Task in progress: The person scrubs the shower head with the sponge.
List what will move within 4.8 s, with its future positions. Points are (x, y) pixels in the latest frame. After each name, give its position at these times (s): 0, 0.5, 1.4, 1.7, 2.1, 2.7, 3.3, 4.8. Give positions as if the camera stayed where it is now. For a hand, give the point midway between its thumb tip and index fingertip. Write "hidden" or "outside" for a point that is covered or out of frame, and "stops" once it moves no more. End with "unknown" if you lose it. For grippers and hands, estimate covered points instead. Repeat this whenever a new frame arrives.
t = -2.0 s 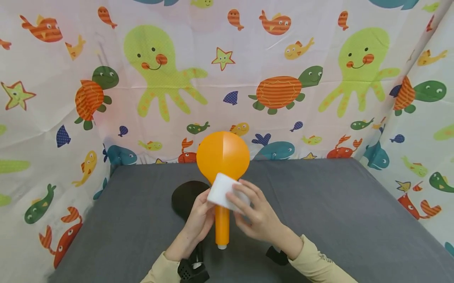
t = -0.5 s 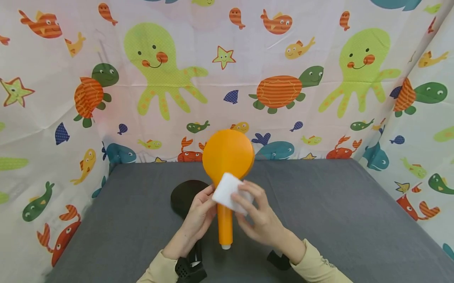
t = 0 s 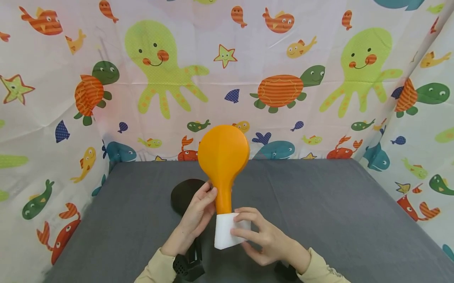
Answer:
orange shower head: (223, 167) (227, 170) (231, 170) (243, 178) (241, 185) (259, 211) (261, 213) (226, 210)
white sponge: (231, 230) (232, 196) (234, 227) (238, 209) (242, 240) (280, 224) (278, 232) (273, 226)
left hand: (222, 184) (223, 187) (223, 188) (230, 193) (233, 196) (246, 215) (250, 218) (198, 221)
right hand: (239, 233) (237, 208) (240, 233) (243, 221) (249, 248) (281, 225) (276, 236) (273, 228)

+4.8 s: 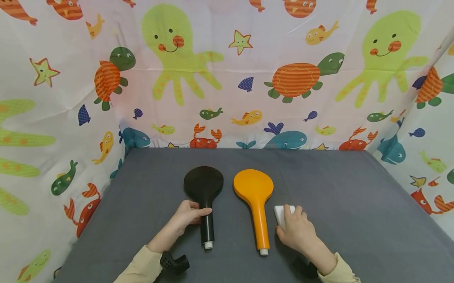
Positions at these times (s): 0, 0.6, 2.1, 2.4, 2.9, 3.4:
black shower head: (204, 194) (219, 176) (230, 183) (225, 189) (224, 195) (233, 181)
white sponge: (284, 215) (246, 184) (241, 149) (222, 160) (216, 170) (247, 142)
left hand: (210, 209) (220, 196) (230, 204) stops
right hand: (283, 217) (247, 193) (243, 161) (229, 171) (224, 179) (245, 152)

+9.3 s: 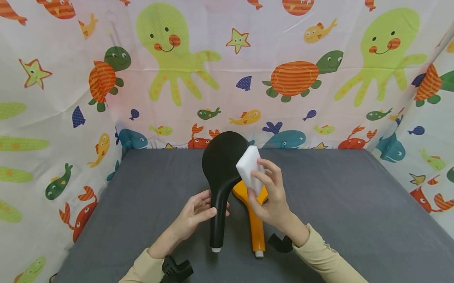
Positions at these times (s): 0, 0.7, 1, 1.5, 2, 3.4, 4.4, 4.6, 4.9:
black shower head: (223, 175) (223, 173) (235, 179) (236, 180) (236, 180) (223, 190) (226, 185) (243, 168) (227, 183)
white sponge: (250, 168) (261, 161) (266, 146) (263, 149) (262, 151) (233, 172) (240, 163) (226, 178) (242, 160)
left hand: (224, 200) (220, 197) (222, 199) (219, 198) (217, 195) stops
right hand: (253, 178) (263, 166) (273, 151) (272, 153) (270, 156) (237, 184) (237, 180) (229, 189) (243, 174)

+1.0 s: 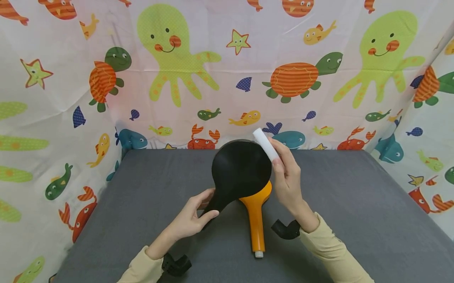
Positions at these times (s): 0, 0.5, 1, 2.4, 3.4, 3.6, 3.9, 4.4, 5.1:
black shower head: (236, 179) (236, 180) (236, 180) (223, 191) (226, 185) (243, 169) (227, 183) (239, 163) (235, 166)
white sponge: (266, 146) (263, 149) (262, 152) (233, 172) (240, 164) (226, 179) (242, 160) (227, 183) (224, 189)
left hand: (222, 199) (219, 198) (217, 195) (215, 194) (214, 194) (213, 194) (215, 193) (216, 193) (222, 195)
right hand: (273, 152) (272, 154) (270, 156) (237, 184) (238, 180) (229, 189) (243, 174) (238, 189) (231, 199)

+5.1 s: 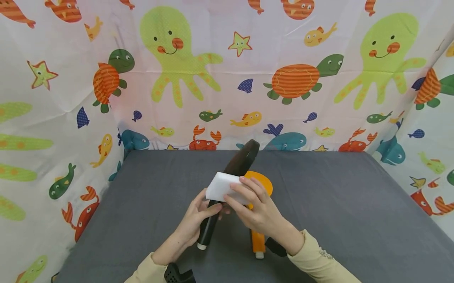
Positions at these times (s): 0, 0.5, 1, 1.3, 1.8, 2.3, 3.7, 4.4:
black shower head: (236, 167) (233, 184) (233, 185) (232, 183) (233, 182) (228, 190) (228, 181) (227, 192)
white sponge: (225, 189) (254, 151) (241, 161) (241, 161) (257, 150) (236, 175) (243, 171) (229, 171)
left hand: (224, 195) (229, 203) (230, 203) (230, 202) (230, 201) (229, 201) (228, 202) (232, 206)
right hand: (232, 199) (247, 165) (243, 173) (243, 173) (254, 162) (243, 184) (247, 180) (237, 178)

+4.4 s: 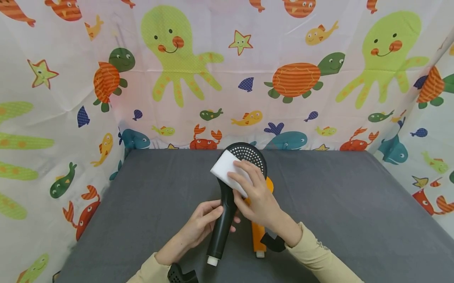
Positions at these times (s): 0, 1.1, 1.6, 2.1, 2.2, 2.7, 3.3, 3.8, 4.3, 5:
black shower head: (228, 191) (229, 165) (223, 169) (218, 167) (218, 167) (214, 167) (215, 166) (220, 166) (212, 166) (209, 168)
white sponge: (229, 171) (220, 189) (216, 228) (213, 229) (215, 234) (217, 220) (220, 195) (223, 194) (215, 224) (218, 237)
left hand: (233, 206) (223, 197) (222, 193) (219, 189) stops
right hand: (237, 178) (228, 204) (227, 232) (224, 237) (224, 239) (227, 230) (225, 211) (227, 213) (225, 231) (228, 237)

